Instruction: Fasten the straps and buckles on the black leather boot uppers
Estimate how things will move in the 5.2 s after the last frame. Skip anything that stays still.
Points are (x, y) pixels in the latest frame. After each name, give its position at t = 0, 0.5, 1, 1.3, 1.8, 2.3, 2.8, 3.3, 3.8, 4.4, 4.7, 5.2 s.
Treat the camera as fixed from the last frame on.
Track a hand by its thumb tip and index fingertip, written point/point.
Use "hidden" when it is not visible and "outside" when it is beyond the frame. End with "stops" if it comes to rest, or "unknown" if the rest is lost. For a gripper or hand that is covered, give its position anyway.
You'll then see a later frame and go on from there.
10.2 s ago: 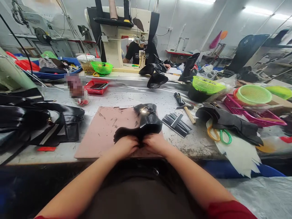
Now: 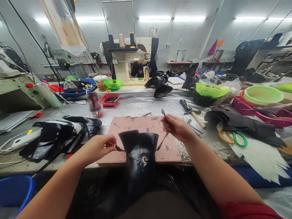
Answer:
black leather boot upper with gold buckle: (140, 158) (137, 162) (137, 163) (139, 164) (140, 168) (137, 166) (139, 157) (142, 161) (145, 162) (147, 164) (146, 164) (148, 167)
left hand: (114, 146)/(114, 147) (127, 149)/(125, 146) (129, 151)/(131, 141) (131, 148)/(134, 141) (142, 153)/(140, 146) (141, 150)/(142, 145) (141, 141)/(140, 137) (141, 140)/(139, 138) (144, 141)/(141, 138) (148, 146)/(143, 143) (148, 147)/(144, 145) (152, 153)/(152, 151)
right hand: (167, 117)/(163, 120) (142, 134)/(140, 138) (154, 134)/(148, 130) (143, 146)/(140, 145) (140, 150)/(136, 143) (138, 146)/(138, 145) (149, 150)/(149, 148) (147, 146)/(144, 142) (149, 146)/(146, 143) (152, 145)/(147, 142) (152, 150)/(147, 143) (156, 156)/(158, 157)

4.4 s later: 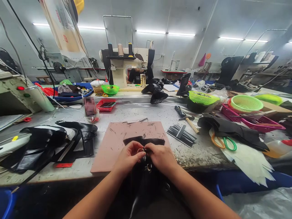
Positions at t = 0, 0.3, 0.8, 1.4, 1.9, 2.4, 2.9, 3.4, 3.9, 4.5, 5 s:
black leather boot upper with gold buckle: (145, 172) (144, 172) (146, 174) (156, 173) (156, 171) (155, 170) (155, 168) (154, 176) (157, 171) (155, 171) (154, 171)
left hand: (146, 153)/(141, 150) (146, 153)/(141, 151) (150, 160)/(150, 158) (162, 159)/(163, 156) (163, 160)/(165, 159) (165, 162)/(164, 158) (162, 156)/(164, 155) (161, 160)/(164, 161) (162, 157)/(158, 152) (161, 158)/(161, 158) (161, 157)/(160, 156)
right hand: (150, 152)/(144, 149) (150, 156)/(145, 150) (153, 163)/(156, 164) (168, 155)/(166, 153) (170, 159)/(167, 158) (168, 165)/(171, 164) (167, 152)/(165, 146) (164, 159)/(159, 157) (161, 143)/(161, 143) (163, 153)/(161, 147) (163, 159)/(162, 154)

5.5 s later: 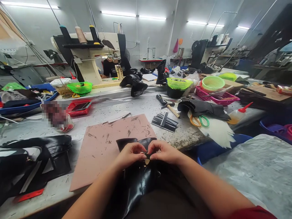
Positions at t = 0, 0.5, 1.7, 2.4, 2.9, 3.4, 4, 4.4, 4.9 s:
left hand: (147, 157)/(145, 152) (146, 156)/(143, 153) (145, 158)/(144, 154) (146, 154)/(143, 150) (146, 154)/(145, 150) (145, 154)/(143, 151) (145, 155)/(142, 151) (145, 158)/(143, 148) (144, 155)/(142, 146)
right hand: (150, 159)/(149, 155) (149, 159)/(147, 152) (148, 155)/(145, 150) (147, 153)/(146, 151) (147, 156)/(147, 152) (147, 154)/(148, 154) (146, 152)/(148, 154) (146, 151)/(148, 146) (145, 152)/(145, 146)

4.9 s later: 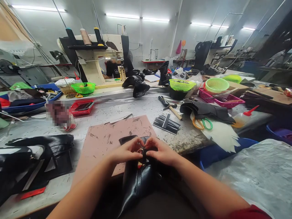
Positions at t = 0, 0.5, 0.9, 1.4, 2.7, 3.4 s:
black leather boot upper with gold buckle: (140, 171) (140, 171) (139, 170) (138, 170) (136, 167) (136, 150)
left hand: (145, 157)/(143, 148) (146, 153)/(144, 150) (145, 155)/(142, 151) (144, 157)/(142, 153) (142, 140)/(140, 139) (118, 165)/(127, 161)
right hand: (146, 154)/(146, 147) (146, 155)/(146, 151) (148, 155)/(145, 151) (146, 155)/(146, 155) (162, 139)/(158, 147) (147, 153)/(149, 154)

